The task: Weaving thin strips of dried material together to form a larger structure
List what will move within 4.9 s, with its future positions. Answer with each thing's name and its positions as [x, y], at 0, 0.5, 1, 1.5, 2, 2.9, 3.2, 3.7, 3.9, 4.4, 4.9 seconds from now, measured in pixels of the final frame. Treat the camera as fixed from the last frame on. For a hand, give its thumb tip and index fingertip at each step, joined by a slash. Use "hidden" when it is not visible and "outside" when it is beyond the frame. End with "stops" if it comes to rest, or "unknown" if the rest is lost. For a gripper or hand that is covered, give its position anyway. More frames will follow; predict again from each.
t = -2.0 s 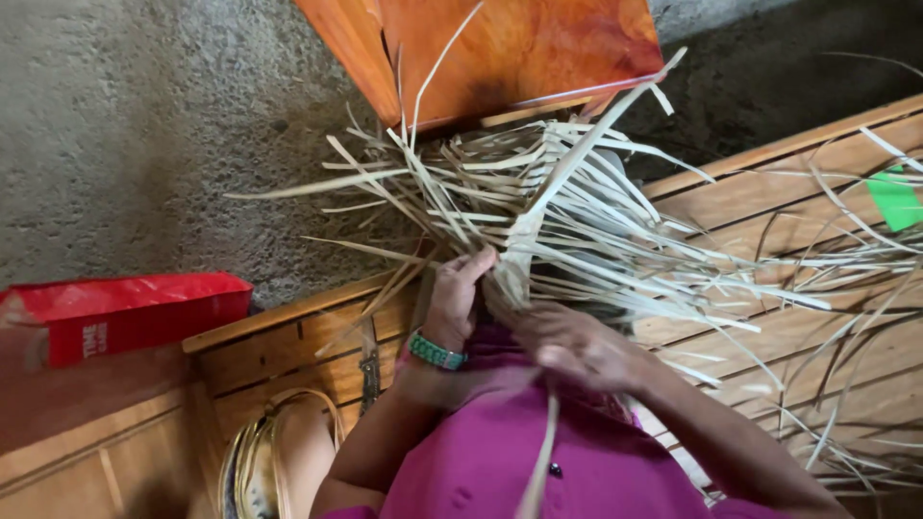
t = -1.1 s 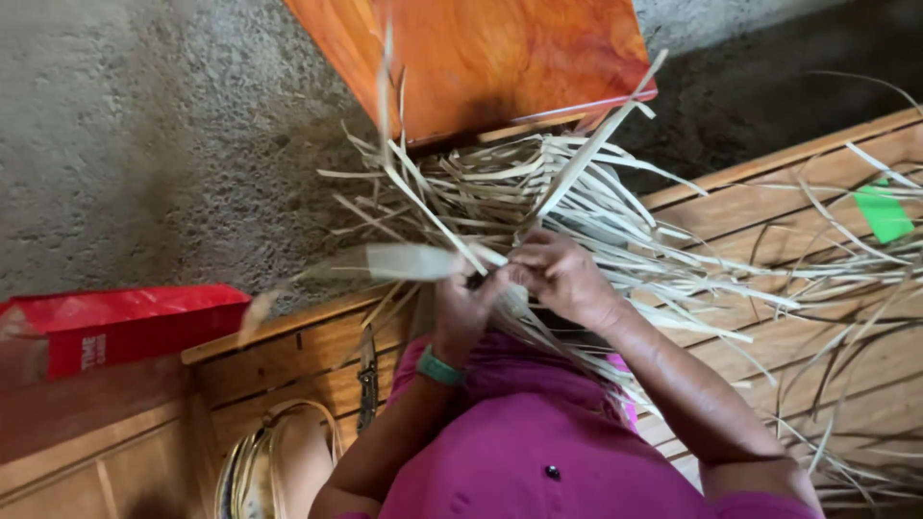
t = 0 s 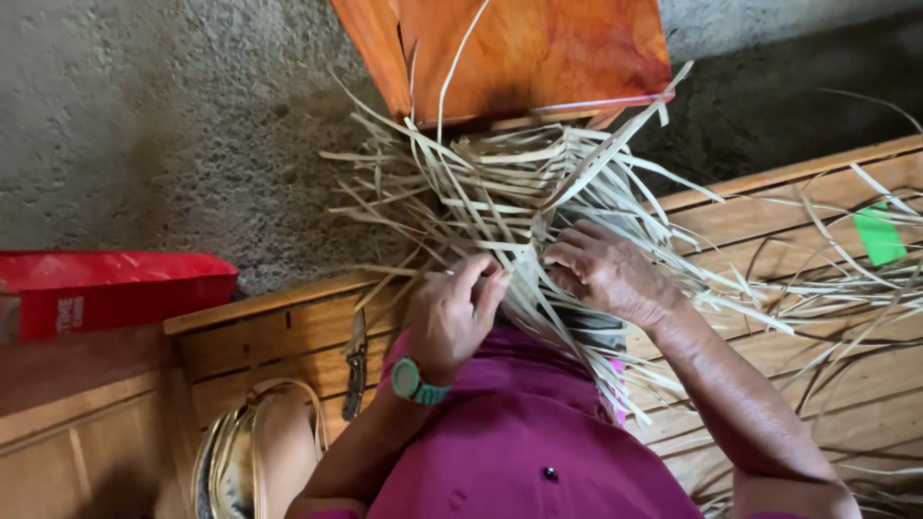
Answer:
left hand: [506, 273]/[496, 259] [495, 266]/[490, 264] [490, 271]/[494, 268] [493, 273]/[498, 271] [502, 280]/[501, 275] [505, 278]/[506, 276] [496, 272]/[498, 270] [504, 271]/[508, 272] [507, 274]/[509, 279] [498, 259]/[500, 265] [499, 254]/[494, 270]
right hand: [549, 276]/[551, 266] [536, 290]/[516, 259] [515, 185]/[512, 152] [502, 268]/[494, 260] [500, 278]/[486, 267] [510, 270]/[504, 259] [508, 272]/[499, 270] [502, 256]/[505, 254] [495, 250]/[494, 245] [517, 290]/[529, 284] [482, 357]/[478, 324]

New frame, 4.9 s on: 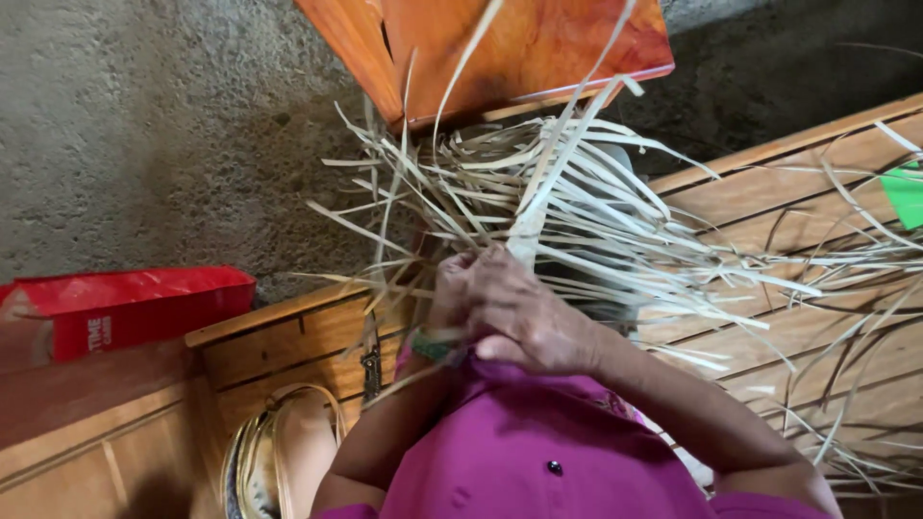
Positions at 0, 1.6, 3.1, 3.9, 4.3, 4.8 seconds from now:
left hand: [496, 246]/[492, 262] [492, 256]/[476, 244] [484, 271]/[491, 271] [509, 279]/[509, 272] [502, 266]/[508, 267] [498, 263]/[504, 260]
right hand: [478, 354]/[474, 321] [398, 432]/[400, 432] [507, 239]/[505, 242] [506, 271]/[518, 261] [505, 271]/[508, 271] [498, 251]/[503, 240]

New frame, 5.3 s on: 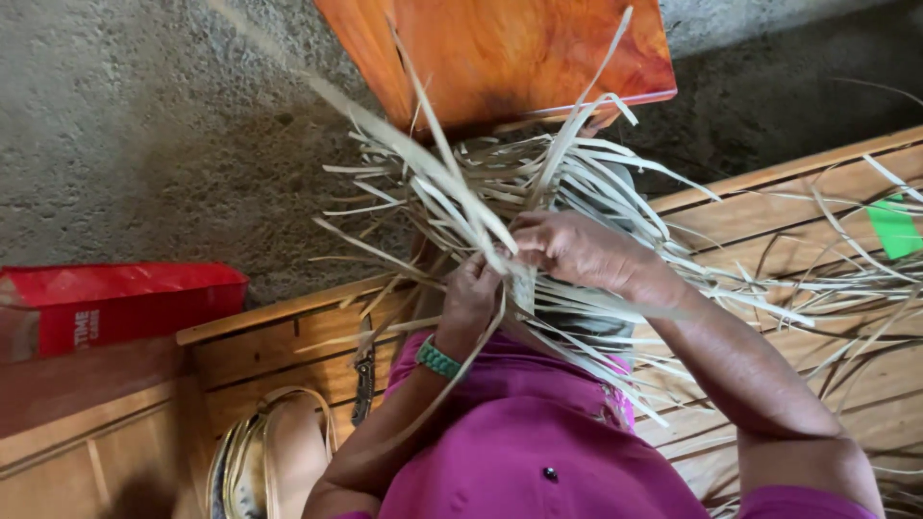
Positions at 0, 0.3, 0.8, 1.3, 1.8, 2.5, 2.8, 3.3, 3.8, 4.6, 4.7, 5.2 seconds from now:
left hand: [501, 259]/[510, 259] [510, 264]/[512, 262] [516, 255]/[519, 255] [509, 257]/[506, 262] [506, 257]/[508, 255] [513, 251]/[493, 234] [485, 285]/[471, 281] [490, 260]/[481, 266] [489, 282]/[491, 279] [494, 276]/[507, 275] [498, 276]/[508, 273] [502, 261]/[510, 261]
right hand: [516, 264]/[498, 258] [511, 247]/[504, 244] [521, 256]/[545, 271] [493, 323]/[487, 308] [640, 378]/[665, 400] [468, 319]/[454, 310] [526, 311]/[503, 304] [554, 292]/[543, 272] [496, 274]/[492, 260] [513, 293]/[499, 292] [518, 288]/[505, 293] [505, 244]/[496, 240]

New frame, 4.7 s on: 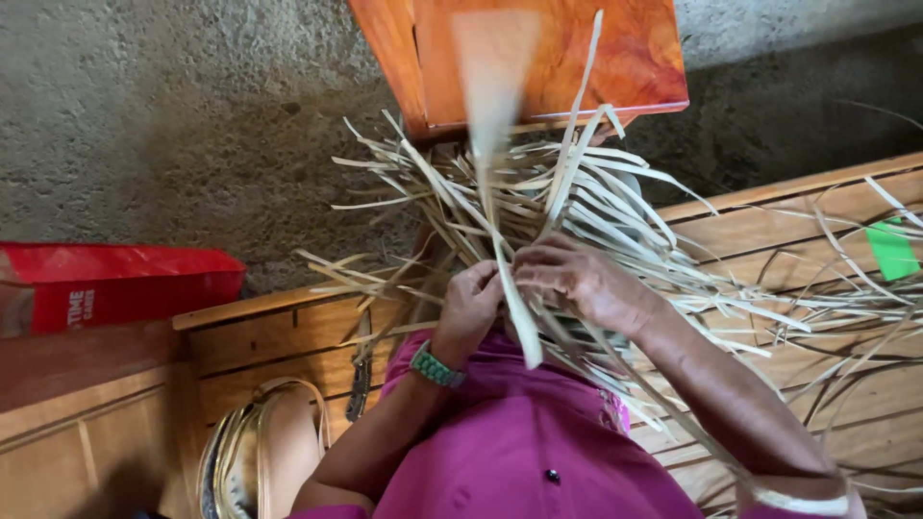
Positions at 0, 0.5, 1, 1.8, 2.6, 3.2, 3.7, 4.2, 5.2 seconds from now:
partly woven dried palm strip piece: [542, 242] [536, 238] [540, 236] [568, 247] [570, 266] [552, 282] [574, 271] stops
left hand: [507, 273]/[516, 270] [512, 258]/[520, 258] [513, 262]/[518, 260] [549, 283]/[547, 281] [527, 291]/[530, 291] [521, 284]/[528, 294] [550, 293]/[538, 294] [536, 292]/[535, 289] [533, 290]/[527, 280]
right hand: [530, 286]/[516, 290] [517, 241]/[508, 237] [527, 250]/[524, 247] [572, 294]/[547, 261] [554, 304]/[552, 302] [686, 452]/[663, 455] [597, 336]/[585, 319] [600, 303]/[596, 290] [561, 284]/[543, 275]

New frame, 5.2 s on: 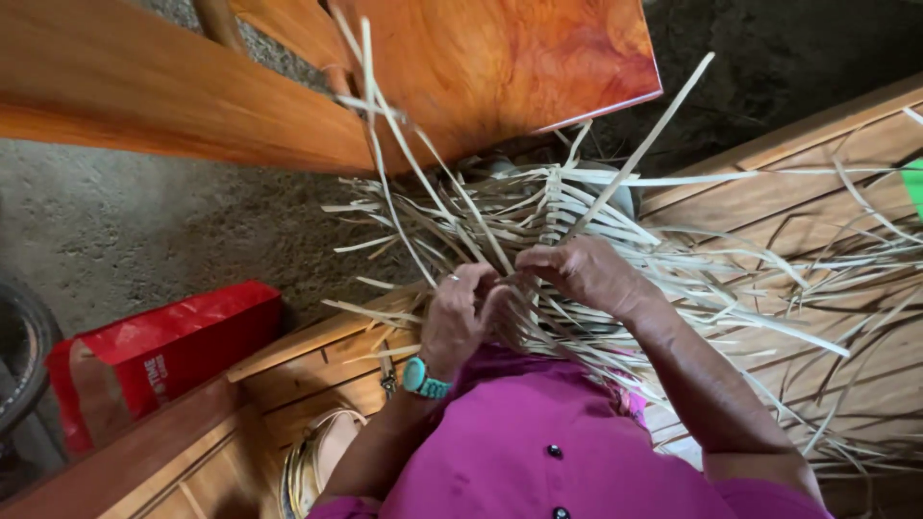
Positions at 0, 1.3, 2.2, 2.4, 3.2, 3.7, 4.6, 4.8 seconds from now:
left hand: [503, 286]/[498, 275] [505, 286]/[507, 284] [500, 279]/[510, 277] [510, 277]/[516, 281] [503, 265]/[517, 270] [521, 273]/[519, 280] [526, 270]/[519, 273] [528, 268]/[521, 268]
right hand: [536, 271]/[518, 264] [513, 271]/[513, 267] [514, 298]/[516, 297] [513, 272]/[527, 268] [521, 271]/[529, 270] [515, 247]/[535, 242] [567, 331]/[580, 369] [621, 369]/[647, 381]

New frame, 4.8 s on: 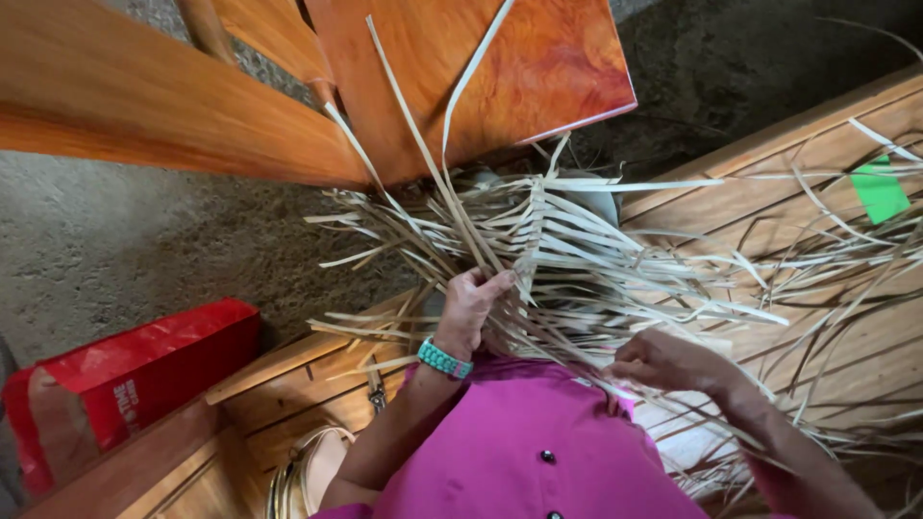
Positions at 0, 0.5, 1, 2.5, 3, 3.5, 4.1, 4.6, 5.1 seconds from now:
left hand: [513, 276]/[507, 276] [507, 278]/[494, 274] [492, 263]/[477, 248] [479, 284]/[483, 280] [476, 280]/[488, 282] [488, 282]/[493, 286] [487, 267]/[492, 269] [495, 272]/[499, 278] [490, 263]/[494, 261]
right hand: [608, 373]/[632, 384] [503, 281]/[502, 271] [432, 418]/[387, 395] [479, 281]/[487, 272] [493, 290]/[498, 285] [483, 269]/[492, 263] [498, 275]/[499, 276] [487, 251]/[491, 255] [519, 278]/[536, 273]

